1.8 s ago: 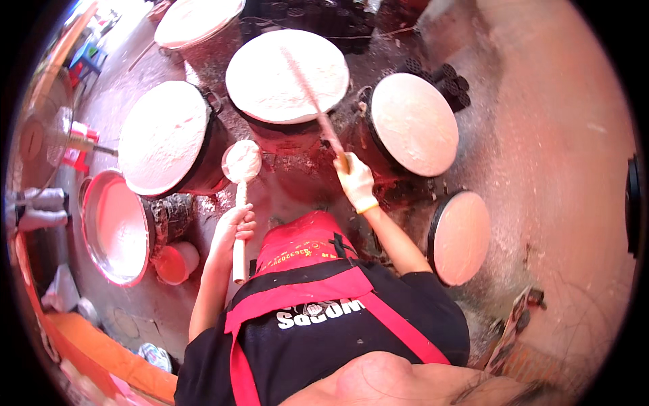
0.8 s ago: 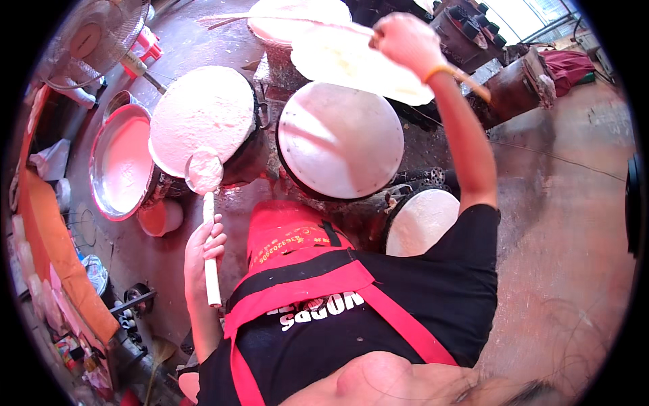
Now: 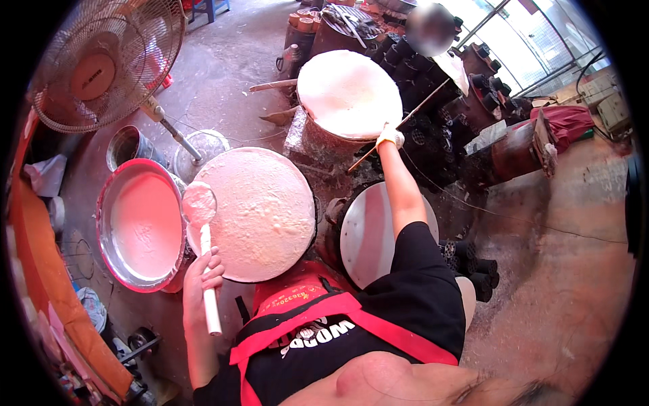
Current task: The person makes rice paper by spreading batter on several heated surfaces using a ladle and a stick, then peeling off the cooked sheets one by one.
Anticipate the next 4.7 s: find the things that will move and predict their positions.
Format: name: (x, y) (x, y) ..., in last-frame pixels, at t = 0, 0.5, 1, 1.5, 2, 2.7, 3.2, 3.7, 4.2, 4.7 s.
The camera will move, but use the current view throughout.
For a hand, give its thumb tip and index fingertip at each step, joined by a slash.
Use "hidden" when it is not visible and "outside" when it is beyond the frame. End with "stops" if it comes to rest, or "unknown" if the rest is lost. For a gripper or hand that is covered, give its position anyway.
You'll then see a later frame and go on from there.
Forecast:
ladle with wooden handle: (206, 244) (155, 286) (130, 242) (123, 233) (40, 245) (171, 292) (433, 263) (431, 223) (397, 238) (318, 293)
long flat wooden stick: (401, 124) (401, 130) (141, 228) (158, 243) (123, 215) (369, 304) (440, 294) (416, 280) (406, 270) (401, 277)
left hand: (206, 253)/(214, 249) (151, 296)/(159, 289) (129, 251)/(128, 240) (119, 231)/(125, 230) (39, 245)/(48, 252) (159, 293)/(170, 299) (417, 275)/(422, 259) (412, 239)/(414, 233) (381, 258)/(377, 253) (323, 310)/(313, 313)
right hand: (389, 122)/(388, 130) (393, 134)/(387, 132) (166, 250)/(153, 231) (176, 260)/(163, 240) (177, 247)/(153, 229) (361, 329)/(367, 317) (429, 311)/(438, 297) (404, 294)/(412, 286) (401, 272)/(408, 266) (396, 282)/(403, 275)

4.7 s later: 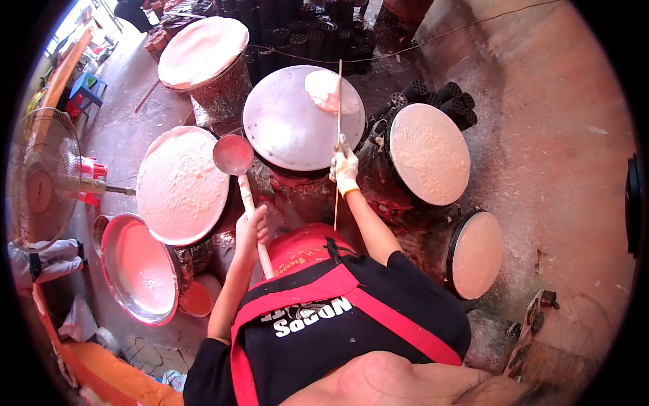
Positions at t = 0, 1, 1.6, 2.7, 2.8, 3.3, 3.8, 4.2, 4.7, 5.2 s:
ladle with wooden handle: (246, 195) (275, 239) (279, 260) (216, 279) (215, 286) (236, 274) (272, 242) (292, 231) (301, 223) (294, 178)
long flat wooden stick: (339, 140) (329, 137) (330, 108) (246, 143) (249, 145) (306, 168) (336, 172) (365, 143) (348, 159) (375, 163)
left hand: (264, 208)/(258, 216) (295, 239)/(296, 243) (301, 262)/(299, 261) (237, 295)/(233, 287) (236, 301)/(232, 292) (254, 287)/(250, 278) (291, 258)/(290, 252) (313, 244)/(312, 240) (312, 234)/(313, 236) (304, 181)/(303, 185)
right hand: (337, 146)/(341, 138) (350, 140)/(341, 138) (345, 116)/(336, 115) (244, 150)/(243, 148) (248, 150)/(248, 148) (304, 173)/(303, 169) (340, 177)/(335, 171) (367, 145)/(360, 141) (348, 167)/(344, 157) (375, 172)/(371, 164)

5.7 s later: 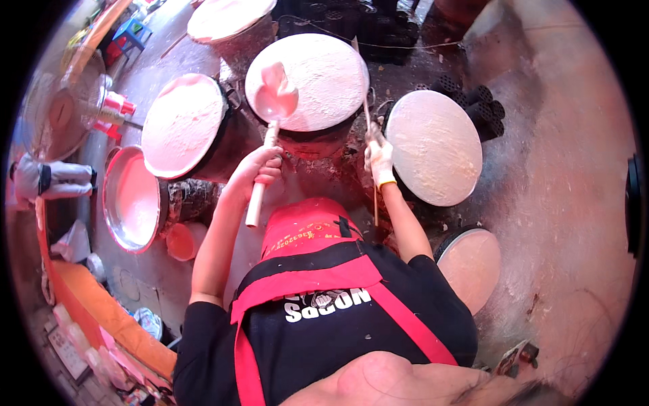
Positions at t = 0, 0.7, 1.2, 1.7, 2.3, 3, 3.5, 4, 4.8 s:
ladle with wooden handle: (270, 140) (175, 244) (139, 245) (124, 190) (118, 133) (177, 106) (127, 125) (147, 221) (170, 235)
long flat wooden stick: (368, 124) (179, 169) (151, 156) (210, 70) (283, 6) (239, 102) (202, 141) (194, 148) (224, 117)
round rice paper sheet: (182, 125) (182, 125) (172, 130) (173, 33) (231, 16) stops
left hand: (277, 151)/(277, 151) (180, 247)/(184, 247) (140, 248)/(145, 246) (123, 197)/(130, 190) (113, 145)/(122, 135) (177, 123)/(177, 121) (131, 142)/(131, 139) (155, 222)/(157, 227) (181, 233)/(182, 234)
right hand: (369, 137)/(363, 135) (202, 172)/(204, 161) (163, 151)/(168, 149) outside (272, 11)/(277, 19) (242, 121)/(247, 110) (198, 138)/(203, 128) (189, 141)/(193, 132) (213, 124)/(215, 118)

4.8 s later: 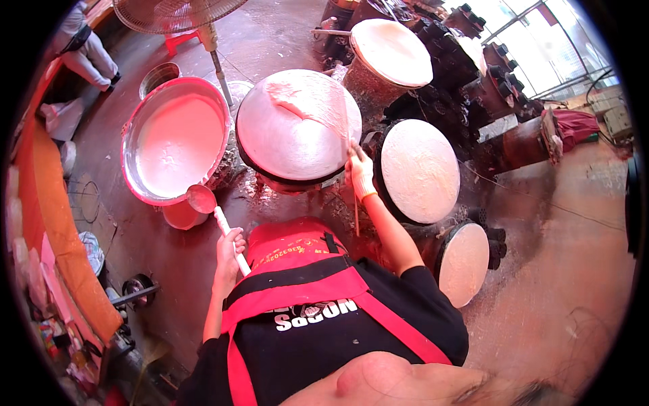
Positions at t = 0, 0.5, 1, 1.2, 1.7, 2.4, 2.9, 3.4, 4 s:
ladle with wooden handle: (222, 223) (230, 257) (233, 273) (226, 263) (206, 228) (179, 255) (209, 241) (243, 238) (241, 211)
long flat wooden stick: (351, 152) (352, 146) (327, 126) (332, 168) (329, 199) (282, 181) (315, 182) (351, 164) (339, 184)
left hand: (239, 230)/(237, 230) (245, 254)/(247, 256) (249, 274)/(247, 271) (241, 266)/(240, 264) (216, 241)/(218, 238) (190, 263)/(193, 260) (221, 251)/(223, 246) (257, 248)/(258, 244) (250, 222)/(248, 221)
right hand: (339, 151)/(338, 144) (347, 141)/(341, 134) (337, 130)/(329, 125) (355, 178)/(345, 173) (334, 231)/(331, 218) (281, 188)/(287, 180) (317, 190)/(314, 188) (353, 172)/(348, 167) (334, 191)/(337, 183)

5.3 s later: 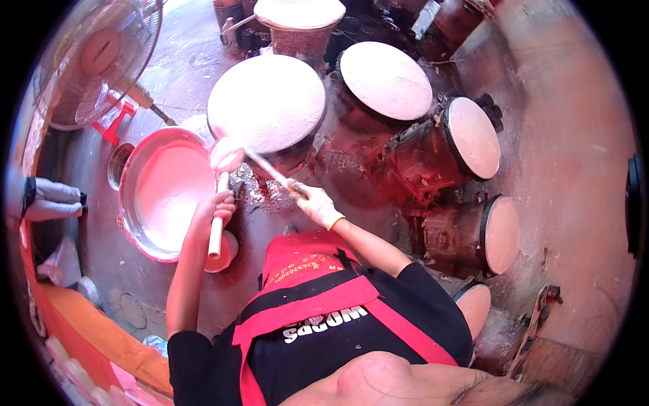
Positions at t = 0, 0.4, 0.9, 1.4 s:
ladle with wooden handle: (222, 189) (284, 182) (468, 197) (500, 187)
long flat wooden stick: (284, 183) (303, 190) (486, 212) (502, 195)
left hand: (228, 190)/(225, 194) (283, 182)/(291, 185) (464, 194)/(468, 202) (499, 188)/(498, 193)
right hand: (295, 192)/(295, 180) (312, 206)/(309, 199) (480, 223)/(480, 226) (495, 201)/(498, 206)

